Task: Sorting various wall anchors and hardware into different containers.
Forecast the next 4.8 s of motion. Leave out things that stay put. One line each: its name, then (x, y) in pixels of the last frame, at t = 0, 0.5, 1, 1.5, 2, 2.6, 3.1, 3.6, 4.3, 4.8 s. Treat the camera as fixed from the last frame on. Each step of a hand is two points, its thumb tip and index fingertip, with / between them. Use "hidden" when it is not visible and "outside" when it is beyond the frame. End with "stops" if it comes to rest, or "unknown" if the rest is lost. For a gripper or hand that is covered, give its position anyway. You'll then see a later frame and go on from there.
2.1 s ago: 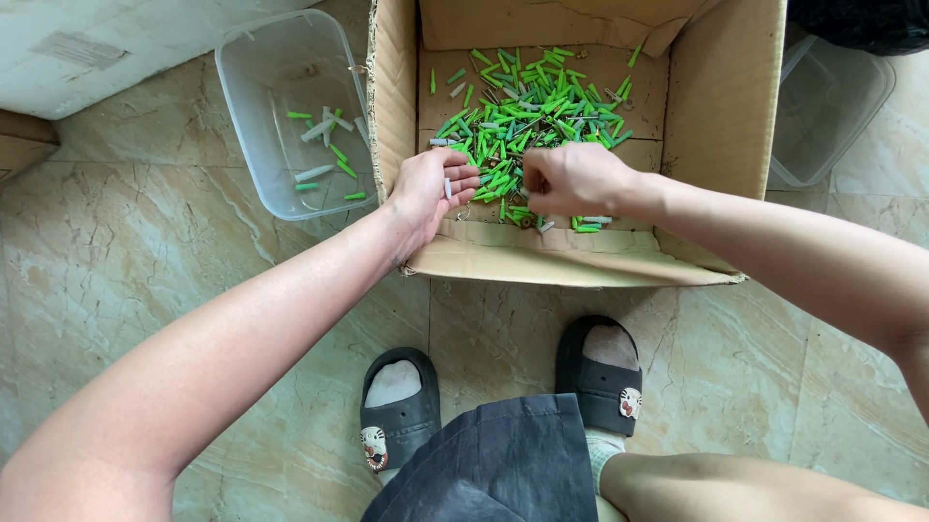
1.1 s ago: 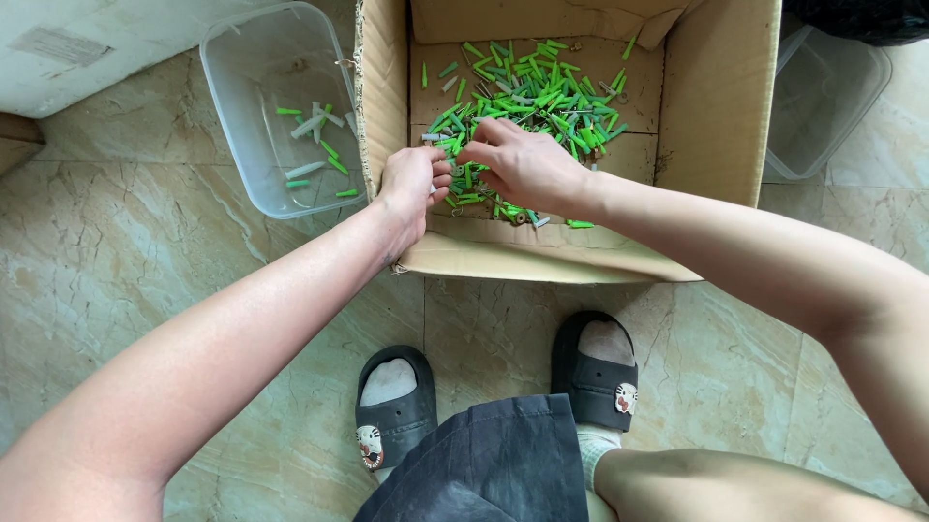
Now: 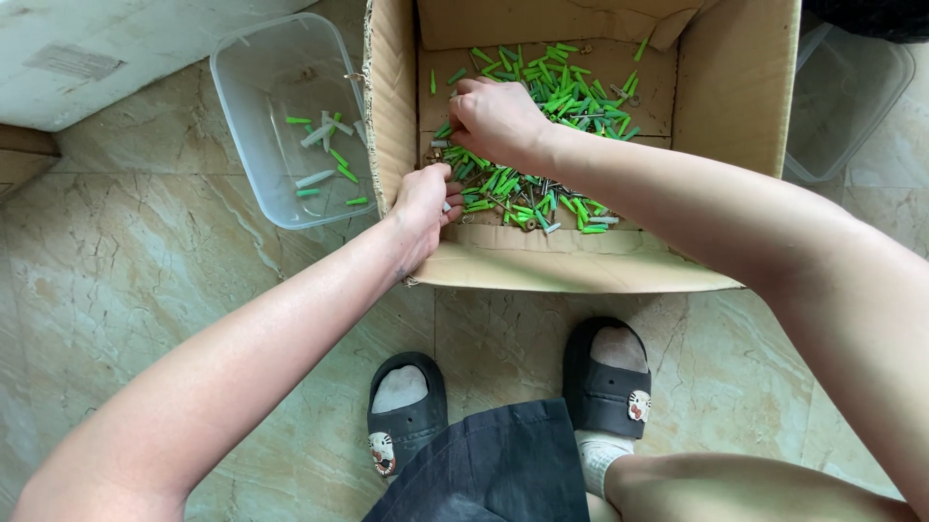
bunch of grey wall anchors: (446, 207) (451, 204) (466, 199) (476, 196) (474, 191) (471, 196) (472, 181) (468, 191) (469, 199) (304, 135)
left hand: (445, 167)/(455, 173) (449, 171)/(461, 176) (473, 170)/(485, 177) (480, 169)/(489, 175) (477, 162)/(488, 167) (473, 165)/(484, 170) (458, 147)/(481, 157) (458, 161)/(480, 166) (464, 168)/(482, 171) (298, 95)/(310, 96)
right hand: (456, 137)/(463, 126) (479, 133)/(484, 120) outside outside (601, 116)/(598, 87) (534, 85)/(537, 77) (508, 113)/(516, 104) (504, 134)/(496, 121) (469, 128)/(466, 122) (444, 104)/(441, 98)

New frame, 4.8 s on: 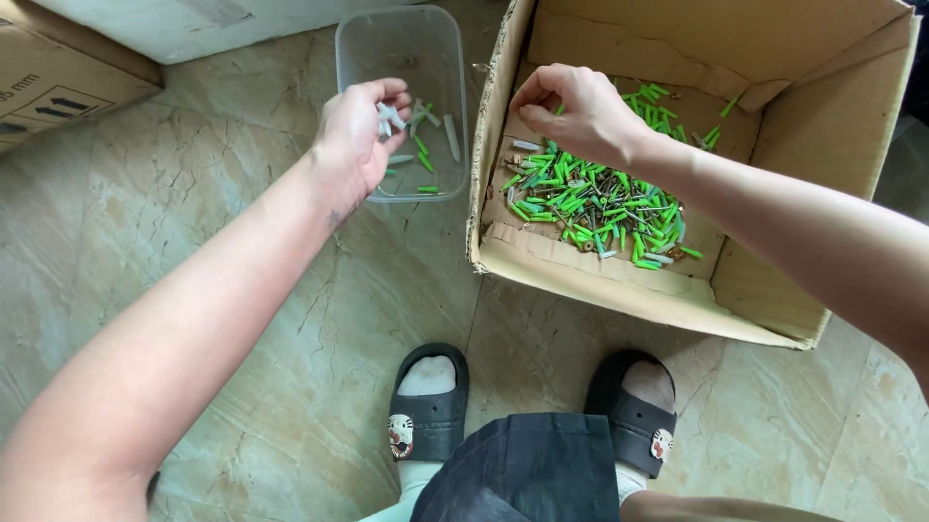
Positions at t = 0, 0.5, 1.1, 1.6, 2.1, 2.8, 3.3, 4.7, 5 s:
small bunch of green and grey wall anchors: hidden hidden hidden hidden hidden hidden (559, 141) (520, 176) (521, 176)
left hand: (390, 80)/(399, 83) (486, 61)/(496, 51) (527, 161)/(530, 164) (523, 203)/(524, 203) (550, 203)/(554, 205) (572, 171)/(584, 180) (578, 101)/(595, 113) (530, 143)/(544, 147) (532, 145)/(545, 150)
right hand: (526, 112)/(523, 107) (527, 137)/(528, 128) (571, 137)/(564, 118) (672, 159)/(673, 165) (668, 249)/(672, 245) (630, 213)/(640, 202) (656, 61)/(651, 46) (746, 107)/(731, 83) (735, 93)/(732, 82)

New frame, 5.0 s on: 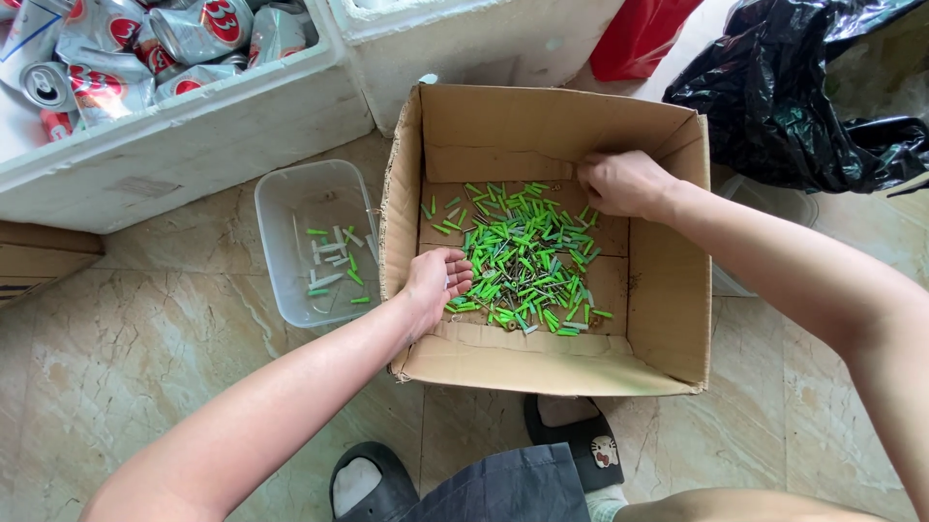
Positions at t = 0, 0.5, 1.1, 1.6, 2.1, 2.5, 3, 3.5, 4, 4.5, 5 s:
small bunch of green and grey wall anchors: (446, 279) (447, 279) (442, 262) (440, 230) (326, 251) hidden hidden hidden hidden hidden hidden
bunch of green, teal and grey wall anchors: hidden hidden hidden hidden hidden hidden (440, 259) (450, 341) (449, 339) stops
left hand: (448, 253)/(461, 255) (441, 250)/(456, 254) (438, 229)/(457, 236) (431, 194)/(447, 202) (305, 203)/(321, 205) (388, 159)/(406, 149) (437, 231)/(458, 236) (452, 314)/(466, 320) (450, 311)/(459, 316) stops
right hand: (595, 192)/(592, 184) (495, 197)/(501, 185) (498, 201)/(498, 189) (458, 189)/(452, 185) (492, 199)/(490, 193) (479, 204)/(477, 187) (452, 241)/(448, 231) (439, 288)/(431, 274) (528, 240)/(513, 222) (493, 283)/(490, 271) (519, 237)/(512, 223)

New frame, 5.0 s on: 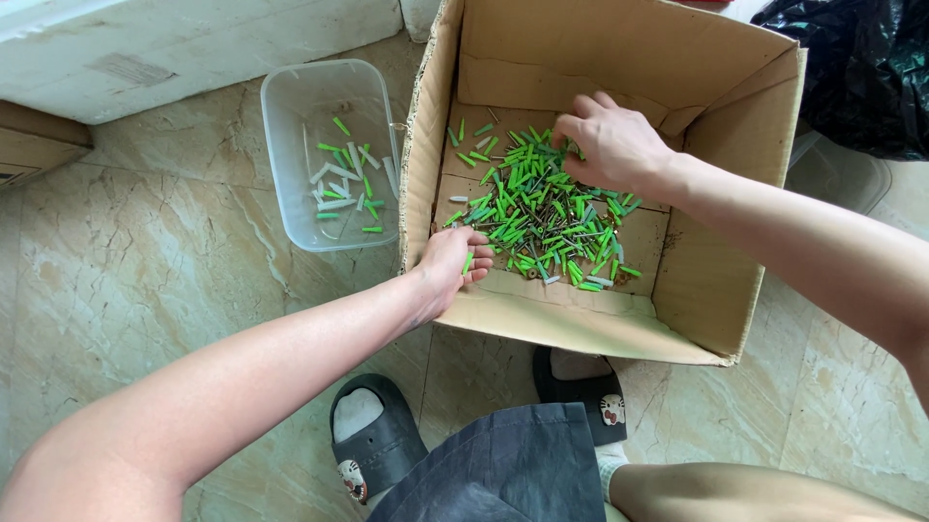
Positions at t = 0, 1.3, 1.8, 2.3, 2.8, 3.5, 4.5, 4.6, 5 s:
bunch of green, teal and grey wall anchors: (467, 264) (460, 253) (471, 189) (458, 184) (456, 183) (462, 201) (495, 225) (499, 224) (520, 226)
left hand: (470, 235)/(483, 241) (456, 221)/(476, 230) (467, 156)/(487, 168) (453, 150)/(470, 160) (447, 146)/(469, 158) (455, 165)/(477, 178) (502, 190)/(515, 200) (507, 190)/(519, 201) (521, 187)/(546, 205)
right hand: (565, 161)/(558, 144) (473, 196)/(468, 174) (538, 188)/(532, 166) (583, 206)/(560, 185) (495, 256)/(460, 233) (543, 250)/(543, 223) (619, 253)/(652, 239) (622, 248)/(646, 239) (561, 209)/(561, 220)

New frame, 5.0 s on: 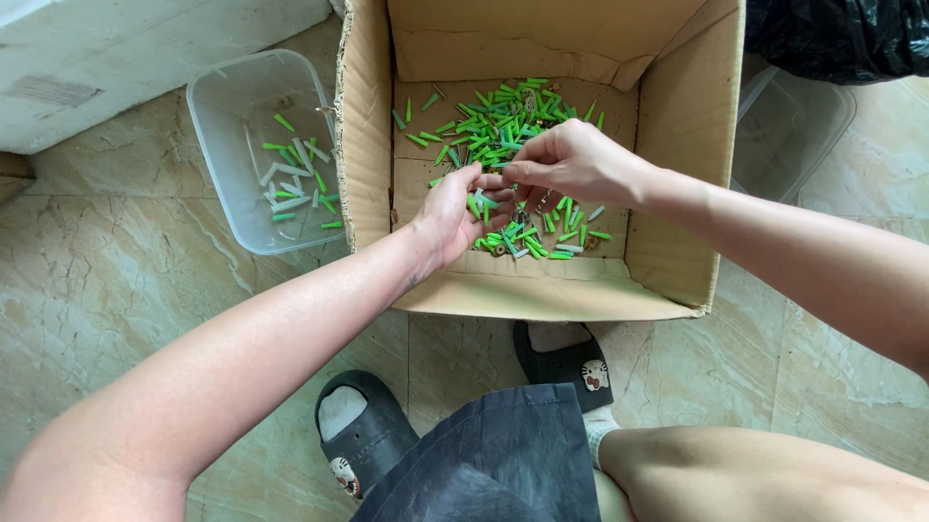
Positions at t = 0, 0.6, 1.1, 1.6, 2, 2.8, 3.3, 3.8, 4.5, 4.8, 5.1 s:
bunch of green, teal and grey wall anchors: (479, 204) (444, 210) (444, 211) (349, 153) (289, 190) (289, 190) (289, 190) (289, 190) hidden hidden hidden
left hand: (475, 164)/(503, 180) (444, 176)/(460, 189) (443, 177)/(458, 190) (340, 108)/(373, 121) (236, 113)/(250, 130) (459, 206)/(473, 208) (454, 216)/(469, 216) (462, 206)/(477, 207) (432, 192)/(448, 198) stops
right hand: (510, 183)/(514, 194) (531, 230)/(522, 219) (527, 246)/(511, 240) (415, 166)/(415, 145) (280, 120)/(273, 105) (573, 225)/(573, 218) (572, 245)/(571, 228) (561, 244)/(560, 224) (394, 115)/(396, 83) (424, 142)/(420, 111) (498, 169)/(492, 151)

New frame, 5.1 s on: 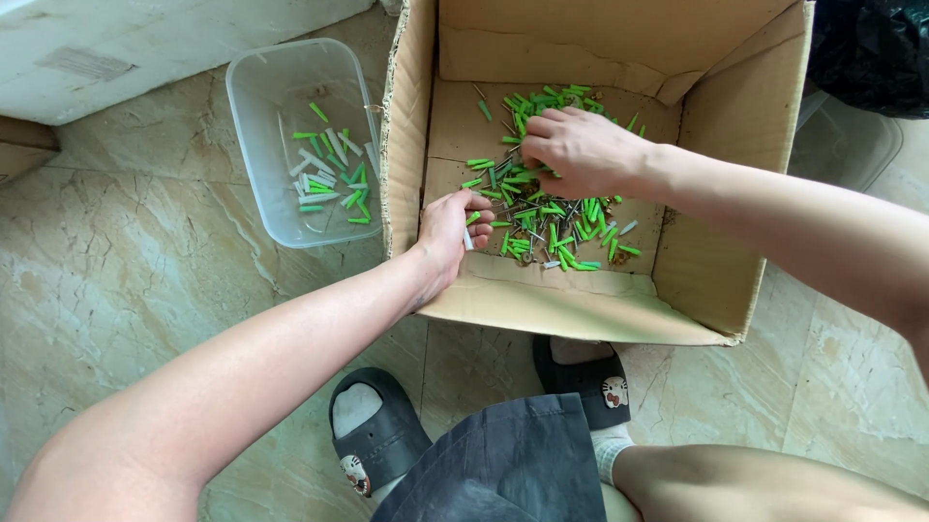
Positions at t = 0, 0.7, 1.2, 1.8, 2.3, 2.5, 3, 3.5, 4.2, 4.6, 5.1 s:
handful of green and grey wall anchors: (469, 229) (465, 219) (474, 198) (474, 197) (487, 189) (507, 179) (488, 189) (486, 186) (499, 160) (510, 160) (485, 143)
left hand: (466, 192)/(484, 203) (460, 181)/(479, 192) (466, 158)/(488, 169) (469, 160)/(489, 173) (480, 151)/(501, 166) (488, 138)/(519, 154) (482, 152)/(500, 166) (480, 147)/(501, 164) (485, 118)/(517, 133) (484, 119)/(527, 130) (471, 93)/(503, 106)
right hand: (542, 179)/(538, 159) (540, 154)/(516, 141) (560, 128)/(561, 117) (559, 174)/(546, 152) (580, 149)/(579, 138) (549, 135)/(541, 127) (554, 149)/(539, 120) (555, 143)/(554, 127) (584, 101)/(579, 91) (627, 139)/(631, 125) (582, 98)/(584, 96)

